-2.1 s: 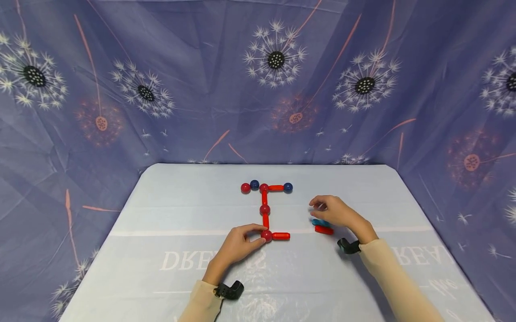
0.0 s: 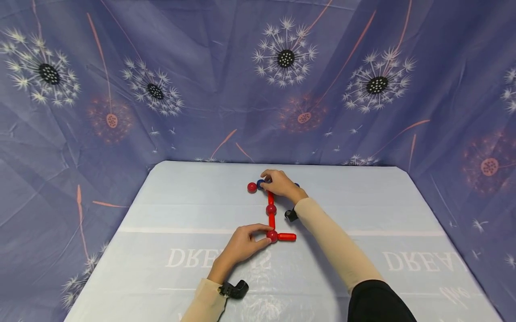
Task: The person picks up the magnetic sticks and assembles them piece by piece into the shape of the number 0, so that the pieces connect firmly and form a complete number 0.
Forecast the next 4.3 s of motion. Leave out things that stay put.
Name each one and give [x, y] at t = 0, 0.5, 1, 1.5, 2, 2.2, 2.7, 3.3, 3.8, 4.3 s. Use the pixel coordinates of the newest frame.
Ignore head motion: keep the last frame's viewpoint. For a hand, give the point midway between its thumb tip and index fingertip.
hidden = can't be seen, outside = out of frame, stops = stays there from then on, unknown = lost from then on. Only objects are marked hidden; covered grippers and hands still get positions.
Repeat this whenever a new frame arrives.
dark blue magnetic ball: [260, 184] [262, 183] [262, 183] [266, 176] [278, 190] [283, 197] [294, 211] [301, 226] [302, 234] [302, 234]
right hand: [260, 182] [261, 182] [261, 181] [265, 175] [277, 190] [284, 198] [295, 212] [301, 228] [303, 237] [304, 237]

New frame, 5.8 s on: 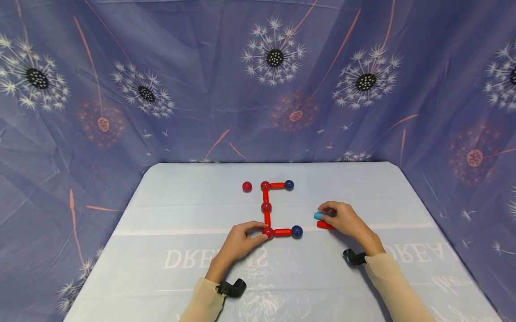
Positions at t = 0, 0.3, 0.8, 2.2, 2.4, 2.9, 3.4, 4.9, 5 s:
light blue magnetic stick: [320, 216] [318, 214] [311, 210] [295, 216] stops
left hand: [267, 235] [267, 235] [267, 235] [267, 234] [267, 234] [267, 234] [255, 210] [250, 185] [252, 185]
right hand: [322, 216] [318, 215] [311, 209] [297, 214] [297, 215] [297, 229] [297, 235] stops

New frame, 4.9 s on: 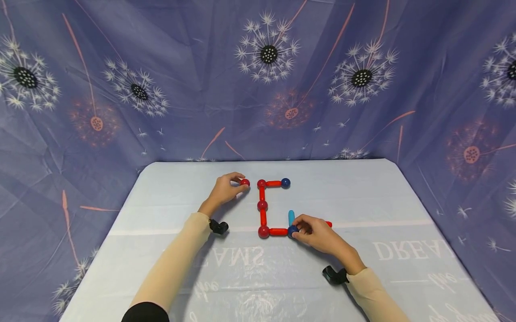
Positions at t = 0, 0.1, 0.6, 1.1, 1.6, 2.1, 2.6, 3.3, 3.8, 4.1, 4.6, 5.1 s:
red magnetic ball: [245, 183] [247, 183] [255, 181] [277, 189] [285, 197] [287, 201] stops
left hand: [246, 183] [247, 183] [257, 181] [277, 191] [287, 198] [288, 202] [290, 204] [276, 194] [264, 204] stops
right hand: [293, 234] [293, 234] [293, 234] [292, 234] [293, 235] [292, 234] [292, 234] [292, 234] [291, 232] [290, 232] [297, 227] [315, 219]

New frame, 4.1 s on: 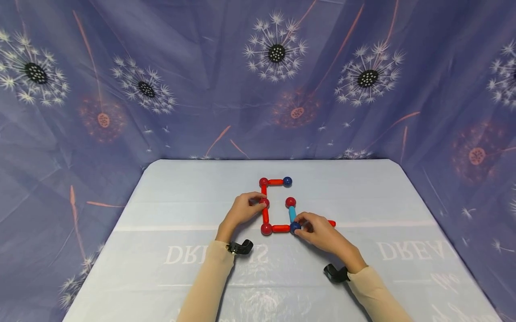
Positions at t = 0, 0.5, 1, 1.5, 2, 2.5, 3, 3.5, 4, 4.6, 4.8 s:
red magnetic stick: [331, 223] [330, 223] [328, 223] [326, 223] [321, 215] [317, 211] [315, 207] [307, 204] [301, 197] [293, 189] [292, 189]
right hand: [295, 231] [302, 226] [319, 218] [323, 227] [319, 219] [317, 215] [313, 207] [306, 203] [298, 195] [292, 186] [292, 186]

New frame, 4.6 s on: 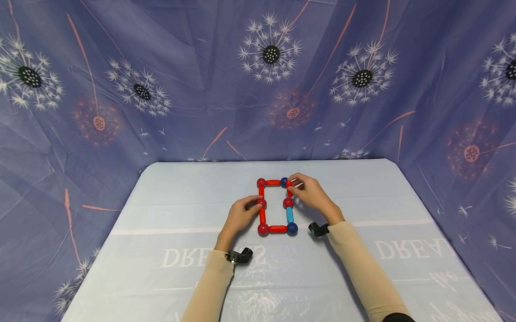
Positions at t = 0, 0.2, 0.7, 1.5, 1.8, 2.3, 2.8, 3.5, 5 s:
right hand: [289, 186] [288, 186] [289, 186] [289, 188] [289, 188] [288, 188] [288, 188] [288, 188] [289, 200]

